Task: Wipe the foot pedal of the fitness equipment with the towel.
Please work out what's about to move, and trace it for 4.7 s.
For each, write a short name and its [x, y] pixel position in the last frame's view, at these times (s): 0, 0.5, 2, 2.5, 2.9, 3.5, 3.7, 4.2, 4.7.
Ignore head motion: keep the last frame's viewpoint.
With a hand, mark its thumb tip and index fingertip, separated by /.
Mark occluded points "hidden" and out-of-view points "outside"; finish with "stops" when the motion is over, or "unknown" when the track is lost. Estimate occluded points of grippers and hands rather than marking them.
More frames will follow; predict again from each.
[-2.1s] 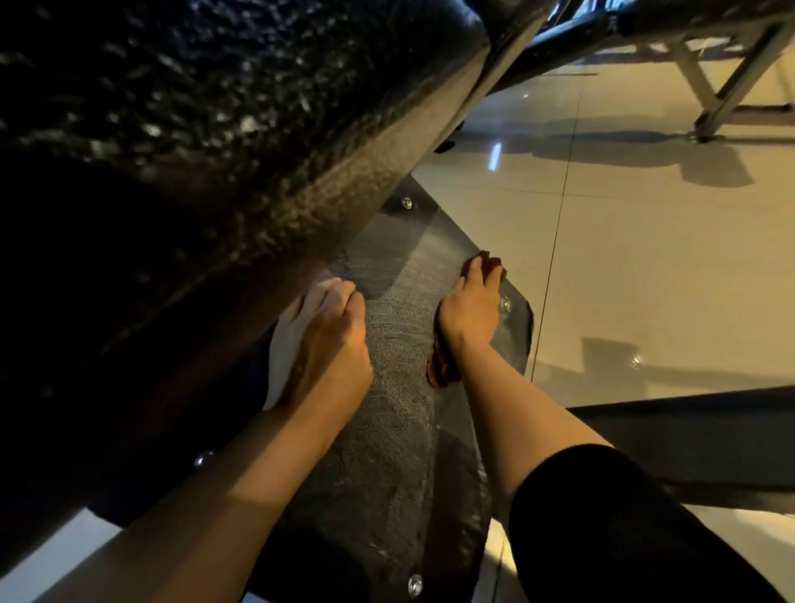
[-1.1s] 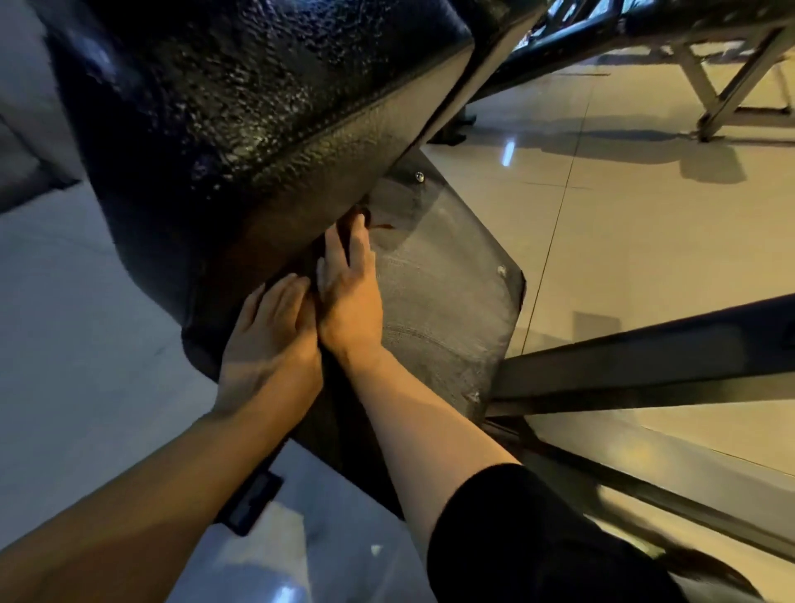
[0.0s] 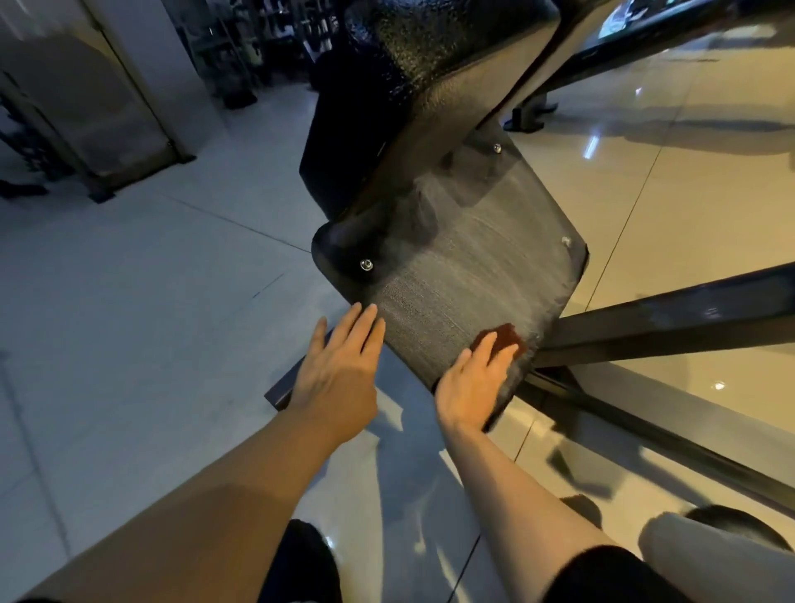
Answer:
reddish-brown towel: [487, 358] [430, 317] [471, 221] [546, 257] [497, 248] [437, 259] [504, 367] [433, 331] [392, 260]
left hand: [368, 370]/[379, 302] [343, 366]/[354, 298] [462, 235]/[444, 212] [485, 235]/[483, 192] [455, 266]/[451, 216] [387, 320]/[387, 266] [400, 336]/[403, 276] [376, 341]/[383, 273] [373, 323]/[375, 266]
right hand: [469, 356]/[497, 335] [417, 301]/[437, 269] [453, 175]/[464, 142] [550, 239]/[568, 218] [489, 230]/[498, 202] [425, 259]/[437, 226] [504, 351]/[531, 328] [430, 323]/[451, 286] [366, 264]/[377, 223]

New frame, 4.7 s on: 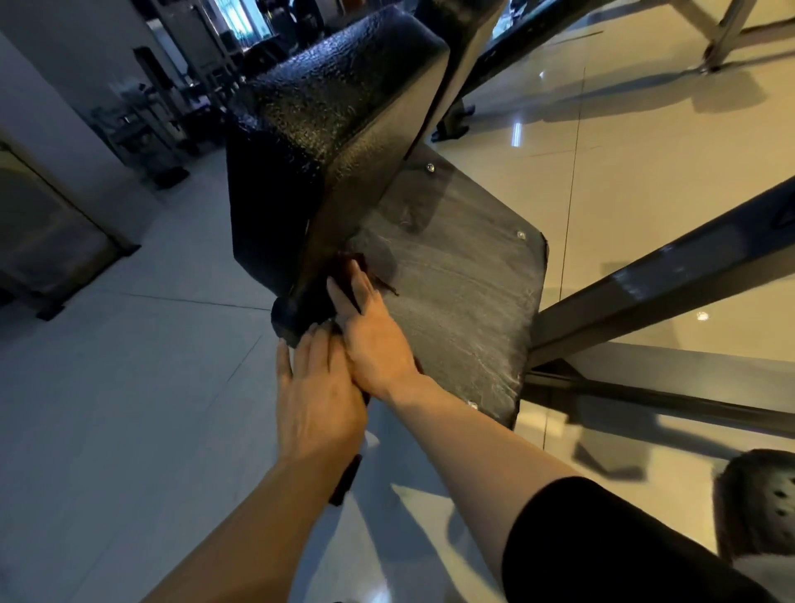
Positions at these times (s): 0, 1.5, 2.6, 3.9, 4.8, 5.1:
reddish-brown towel: [358, 308] [482, 233] [430, 251] [442, 358] [423, 258] [486, 267]
left hand: [356, 380]/[341, 321] [423, 249]/[404, 244] [376, 319]/[358, 288] [362, 445]/[340, 365] [397, 316]/[379, 250] [424, 275]/[405, 229]
right hand: [332, 320]/[331, 276] [467, 209]/[470, 188] [418, 261]/[422, 225] [438, 346]/[443, 302] [404, 262]/[409, 234] [477, 242]/[483, 219]

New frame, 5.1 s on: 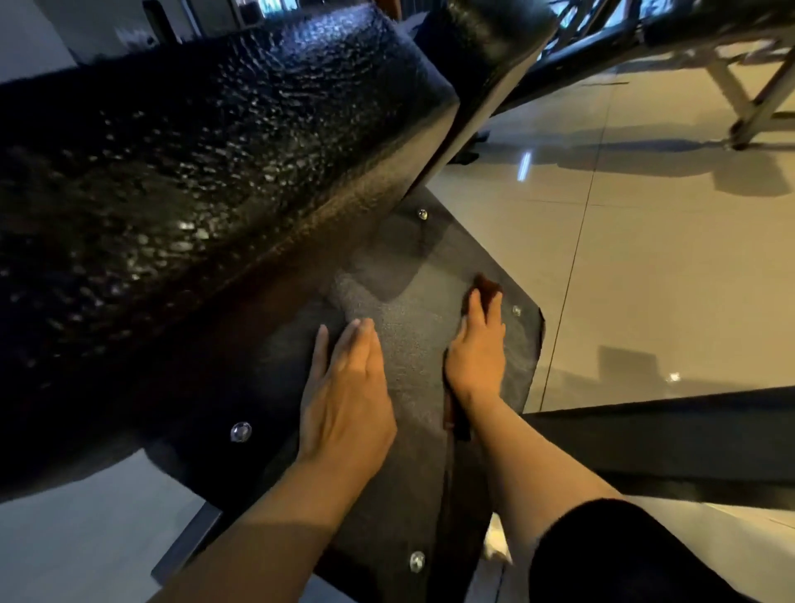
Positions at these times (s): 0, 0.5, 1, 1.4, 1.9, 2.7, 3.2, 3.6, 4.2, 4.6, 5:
reddish-brown towel: [472, 348] [417, 291] [452, 272] [464, 315] [488, 435] [415, 454] [330, 456] [401, 515] [416, 495] [492, 531] [450, 423]
left hand: [388, 368]/[373, 304] [390, 339]/[367, 308] [411, 344]/[405, 292] [388, 366]/[385, 306] [292, 481]/[297, 391] [194, 554]/[189, 451] [194, 549]/[181, 446] [245, 568]/[273, 495] [368, 477]/[387, 443] [464, 505]/[469, 475] [383, 412]/[418, 393]
right hand: [465, 317]/[478, 288] [406, 255]/[409, 223] [435, 254]/[442, 224] [444, 310]/[471, 282] [489, 420]/[512, 398] [388, 441]/[427, 412] [305, 446]/[338, 403] [394, 511]/[405, 434] [439, 507]/[485, 391] [474, 538]/[519, 484] [474, 448]/[477, 411]

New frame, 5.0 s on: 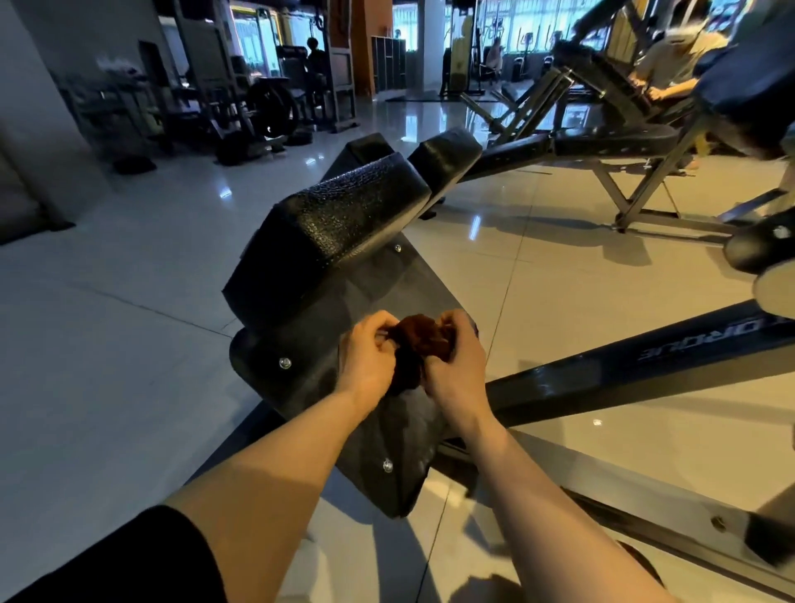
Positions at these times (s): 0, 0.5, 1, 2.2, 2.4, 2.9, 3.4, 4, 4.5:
reddish-brown towel: [415, 348] [352, 370] [360, 369] [380, 328] [439, 388] [409, 328] [390, 280] [414, 281] [422, 307]
left hand: [377, 346]/[398, 334] [250, 422]/[278, 386] [260, 417]/[277, 374] [303, 392]/[310, 356] [334, 359]/[341, 320] [350, 346]/[340, 334] [360, 330]/[351, 306] [373, 330]/[367, 308] [357, 344]/[351, 314]
right hand: [427, 361]/[430, 336] [329, 358]/[361, 340] [337, 360]/[350, 333] [365, 341]/[371, 314] [425, 375]/[440, 363] [397, 316]/[407, 298] [369, 269]/[374, 248] [395, 267]/[404, 248] [406, 296]/[419, 284]

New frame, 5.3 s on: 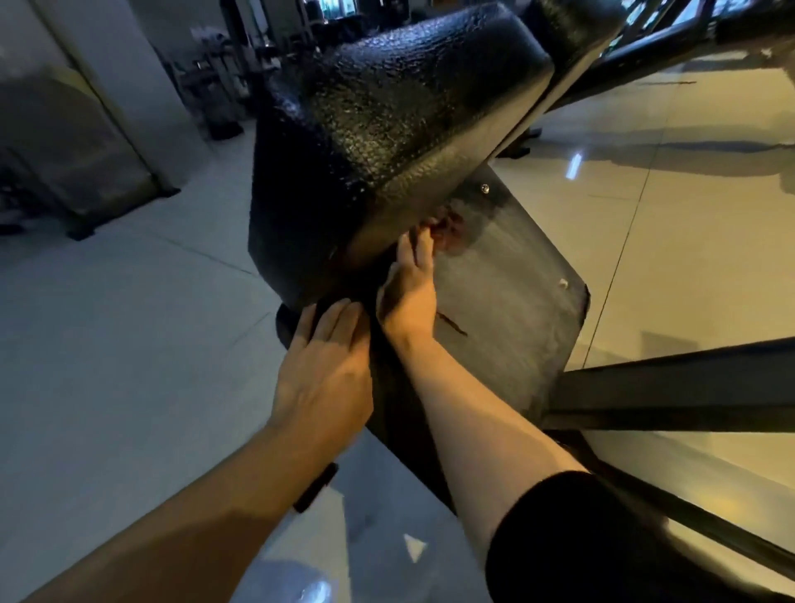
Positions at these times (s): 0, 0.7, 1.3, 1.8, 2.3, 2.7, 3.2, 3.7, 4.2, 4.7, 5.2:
reddish-brown towel: [425, 261] [440, 332] [498, 401] [395, 466] [414, 410] [412, 377] [445, 336] [399, 296] [455, 304] [523, 311] [540, 271]
left hand: [353, 374]/[355, 323] [309, 449]/[311, 373] [383, 427]/[391, 375] [369, 395]/[379, 401] [363, 374]/[356, 348] [335, 390]/[332, 330] [350, 398]/[360, 341] [343, 376]/[338, 319] [397, 339]/[385, 275] [423, 324]/[414, 272] [452, 286]/[436, 258]
right hand: [397, 273]/[411, 236] [408, 346]/[436, 302] [481, 433]/[499, 383] [382, 445]/[360, 404] [457, 341]/[467, 355] [379, 359]/[423, 325] [428, 319]/[442, 288] [353, 275]/[372, 251] [414, 272]/[450, 253] [505, 272]/[536, 268] [520, 242]/[542, 231]

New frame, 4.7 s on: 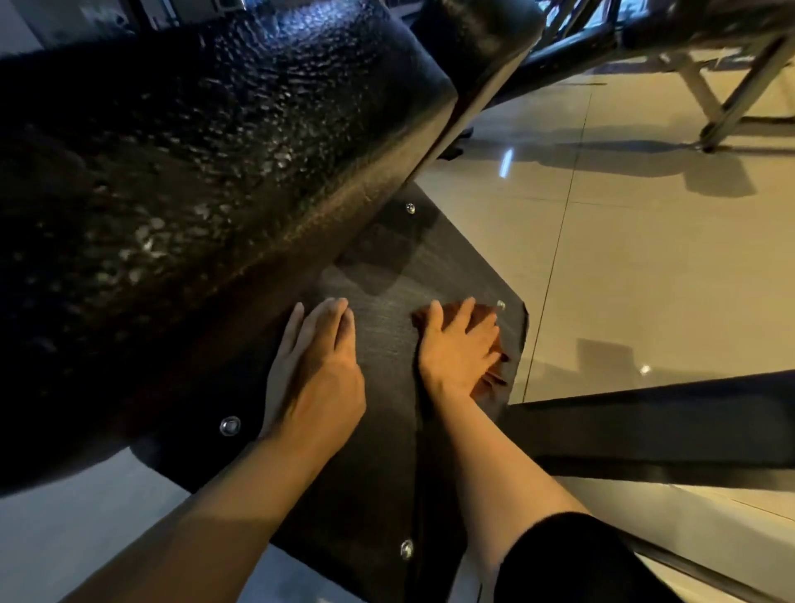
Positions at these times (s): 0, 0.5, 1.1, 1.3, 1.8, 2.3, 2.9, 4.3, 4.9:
reddish-brown towel: [461, 346] [475, 297] [502, 323] [445, 275] [489, 365] [447, 389] [365, 405] [382, 544] [478, 495]
left hand: [347, 379]/[332, 316] [377, 331]/[359, 296] [414, 335]/[406, 276] [359, 361]/[342, 308] [385, 372]/[375, 303] [339, 424]/[328, 345] [238, 545]/[240, 455] [269, 600]/[279, 488] [328, 582]/[323, 467]
right hand: [438, 305]/[471, 295] [452, 267]/[475, 251] [484, 294]/[505, 288] [416, 245]/[444, 233] [469, 337]/[498, 330] [414, 372]/[437, 339] [321, 398]/[347, 349] [323, 583]/[366, 498] [425, 515]/[485, 442]

